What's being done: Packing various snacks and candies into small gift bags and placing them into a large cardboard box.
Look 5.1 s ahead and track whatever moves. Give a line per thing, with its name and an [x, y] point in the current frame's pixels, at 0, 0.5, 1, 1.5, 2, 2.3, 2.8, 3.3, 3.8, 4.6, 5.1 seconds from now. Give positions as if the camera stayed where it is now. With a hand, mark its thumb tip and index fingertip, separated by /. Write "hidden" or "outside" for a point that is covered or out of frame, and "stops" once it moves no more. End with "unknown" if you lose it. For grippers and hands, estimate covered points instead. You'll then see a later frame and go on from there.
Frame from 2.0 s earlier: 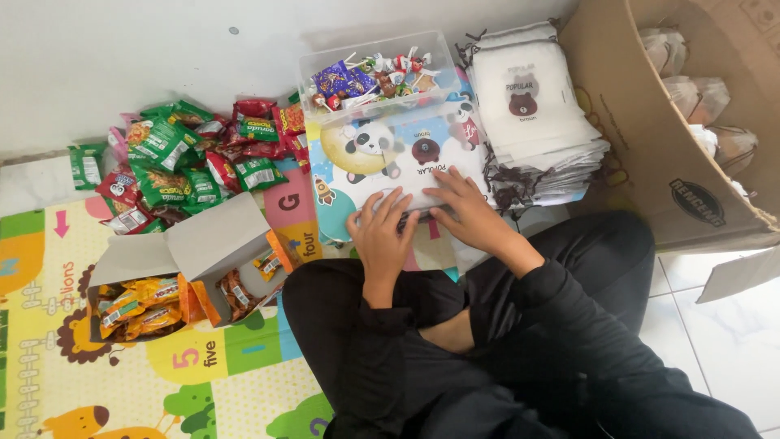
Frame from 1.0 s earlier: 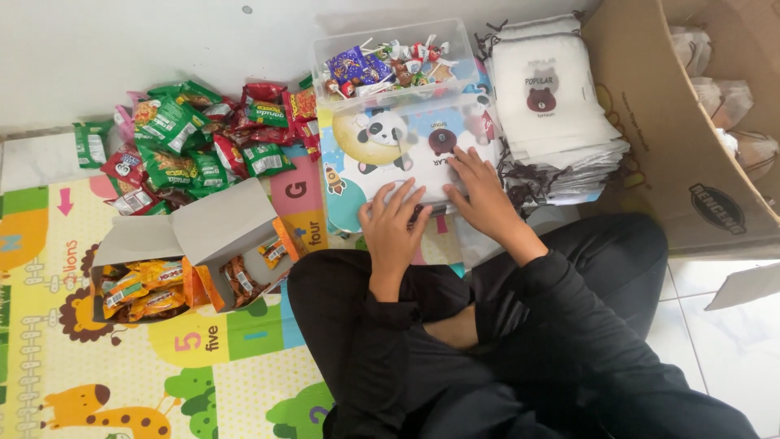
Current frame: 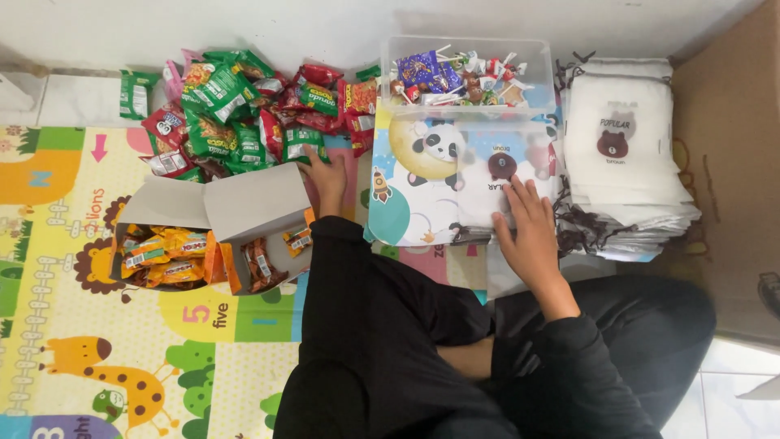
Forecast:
green Garuda Rosta snack packet: [303, 144] [307, 134] [316, 157] [461, 274] [477, 271] [467, 290] [476, 296] [421, 277] [400, 223] [381, 209] [387, 208]
left hand: [340, 155]/[304, 143] [317, 145]/[308, 136] [310, 180]/[328, 183] [423, 273]/[434, 306] [475, 270]/[472, 272] [461, 276]/[456, 252] [460, 267]/[459, 263] [388, 248]/[394, 262] [363, 193]/[370, 207] [304, 206]/[307, 204] [290, 240]/[290, 227]
right hand: [495, 213]/[504, 185] [494, 211]/[503, 182] [547, 221]/[547, 193] [496, 284]/[481, 239] [501, 276]/[490, 271] [505, 295]/[497, 258] [529, 283]/[498, 310] [436, 309]/[449, 267] [422, 271]/[442, 235] [382, 256]/[382, 217] [404, 246]/[399, 225]

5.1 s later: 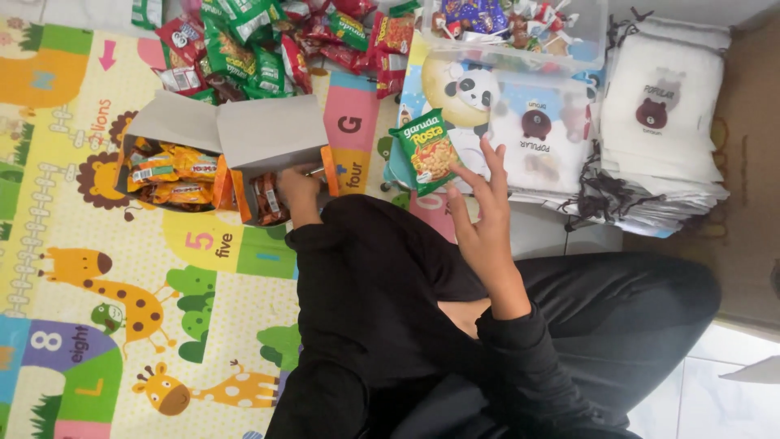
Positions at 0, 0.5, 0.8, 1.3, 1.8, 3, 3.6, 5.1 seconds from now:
small orange Momogi snack packet: [313, 174] [317, 165] [481, 198] [555, 222] [570, 231] [527, 276] [537, 247] [360, 115]
left hand: [313, 180]/[314, 167] [323, 174]/[288, 160] [472, 211]/[467, 222] [521, 222]/[506, 191] [547, 227]/[534, 223] [545, 264]/[541, 241] [507, 221]/[503, 208] [340, 113]/[306, 98]
right hand: [451, 186]/[448, 163] [508, 185]/[503, 171] [535, 197]/[498, 184] [570, 206]/[541, 197] [583, 210]/[554, 186] [519, 237]/[499, 243] [507, 250]/[509, 221] [441, 199]/[441, 170]

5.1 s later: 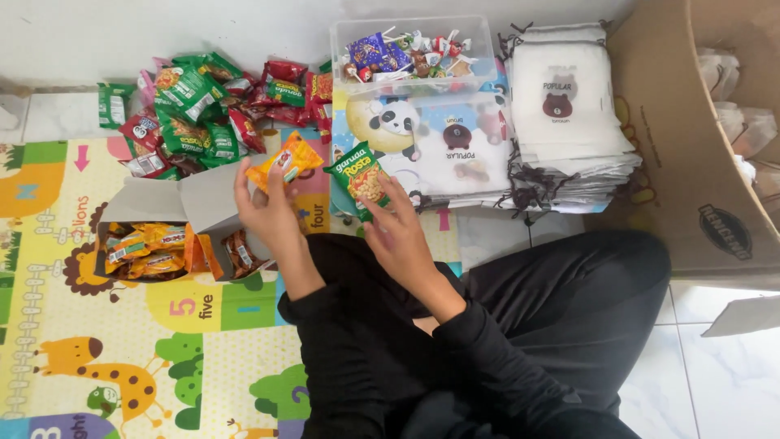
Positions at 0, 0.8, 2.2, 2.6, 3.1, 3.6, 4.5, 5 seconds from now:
small orange Momogi snack packet: [285, 163] [343, 137] [331, 138] stops
pink Hello Panda packet: hidden hidden hidden hidden [209, 181] [216, 180] [335, 176] [431, 208]
left hand: [275, 166]/[245, 160] [313, 141]/[314, 140] [209, 209]/[185, 195] [200, 216]/[155, 207] [200, 266]/[212, 244] [210, 202]/[216, 179] [302, 178]/[311, 173] [394, 212]/[420, 219]
right hand: [368, 219]/[359, 194] [341, 237]/[352, 189] [427, 201]/[425, 181] [428, 203]/[425, 181] [426, 205]/[423, 182] [428, 203]/[426, 180] [444, 211]/[419, 201] [440, 227]/[446, 209]

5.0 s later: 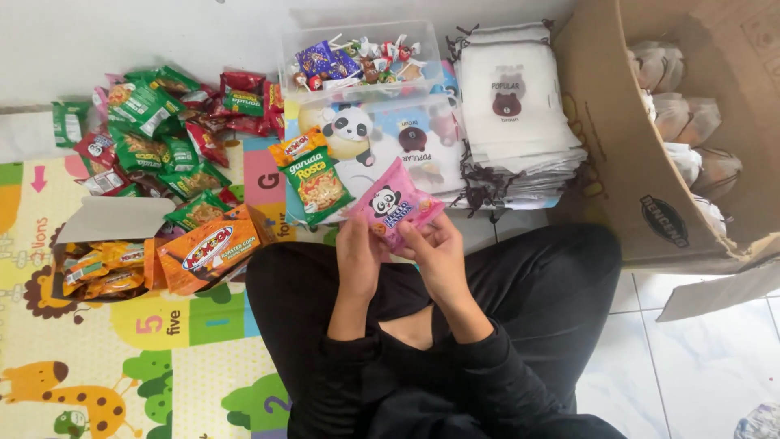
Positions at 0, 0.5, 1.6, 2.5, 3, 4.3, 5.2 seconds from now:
pink Hello Panda packet: [395, 207] [403, 231] [377, 235] [394, 126] [309, 114] stops
left hand: [356, 213]/[382, 219] [382, 225]/[389, 254] [356, 227]/[361, 251] [226, 200]/[224, 191] [247, 193]/[249, 186] [258, 188]/[259, 182] [262, 187]/[265, 179]
right hand: [404, 225]/[410, 208] [422, 226]/[424, 217] [412, 202]/[399, 204] [423, 116]/[423, 113] [321, 98]/[318, 92] [329, 125]/[316, 108] [415, 50]/[411, 41]

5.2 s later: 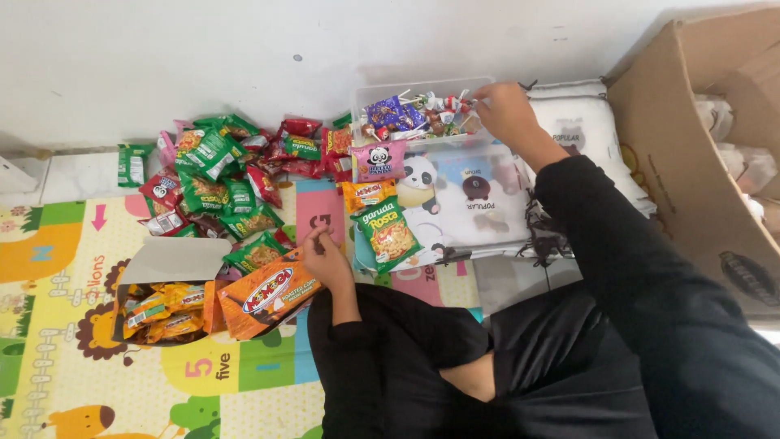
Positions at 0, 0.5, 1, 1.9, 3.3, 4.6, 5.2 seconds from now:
translucent drawstring gift bag with bear print: [480, 198] [480, 198] [480, 198] [480, 198] [500, 203] [507, 197] [509, 250]
green Garuda Rosta snack packet: [388, 233] [388, 233] [388, 233] [386, 231] [542, 247] [501, 226] [478, 240]
red and white wrapped lollipop: [455, 104] [470, 99] [428, 141] [408, 189] stops
left hand: [324, 235]/[327, 227] [324, 232]/[327, 226] [327, 234]/[331, 228] [389, 234]/[339, 229] [500, 262]/[497, 248] [557, 246]/[555, 243] [510, 253]/[490, 239]
right hand: [483, 107]/[477, 98] [475, 98]/[474, 91] [433, 163]/[423, 157] [507, 245]/[493, 248] [573, 257]/[568, 244] [534, 250]/[524, 250] [529, 249]/[525, 249]

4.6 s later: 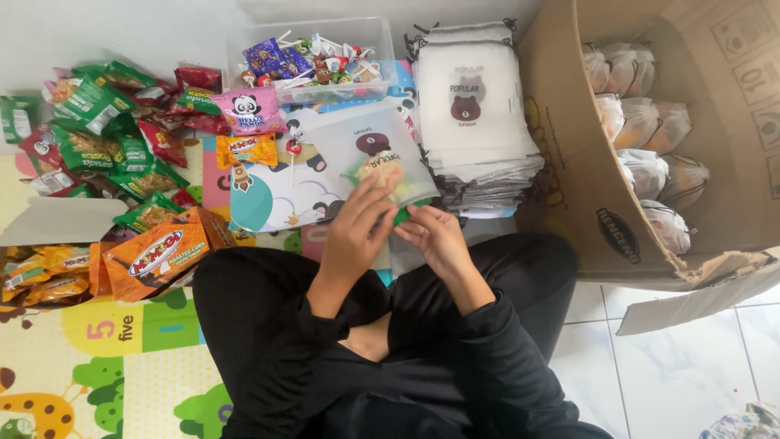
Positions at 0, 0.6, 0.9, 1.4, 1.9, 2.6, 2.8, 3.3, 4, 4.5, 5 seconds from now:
translucent drawstring gift bag with bear print: [372, 156] [375, 211] [368, 218] [384, 226] [394, 215] [404, 201] [395, 187] [380, 180] [371, 162] [364, 160] [351, 161]
green Garuda Rosta snack packet: [384, 187] [358, 201] [354, 217] [370, 226] [386, 185] [402, 161] [394, 152] [387, 150] [383, 140] [376, 139] [359, 138]
left hand: [395, 207]/[393, 204] [347, 215]/[332, 201] [313, 215]/[311, 201] [336, 232]/[350, 224] [345, 226]/[362, 238] [387, 232]/[385, 258] [398, 237]/[394, 237] [361, 225]/[340, 210] [337, 225]/[341, 198] [321, 220]/[325, 191] [337, 228]/[331, 196]
right hand: [414, 211]/[408, 210] [410, 209]/[405, 210] [421, 220]/[418, 220] [444, 233]/[444, 232] [452, 240]/[456, 239] [424, 231]/[435, 228] [408, 225]/[422, 221] [408, 229]/[431, 225] [409, 215]/[411, 206] [422, 206]/[412, 203] [320, 237]/[311, 234]

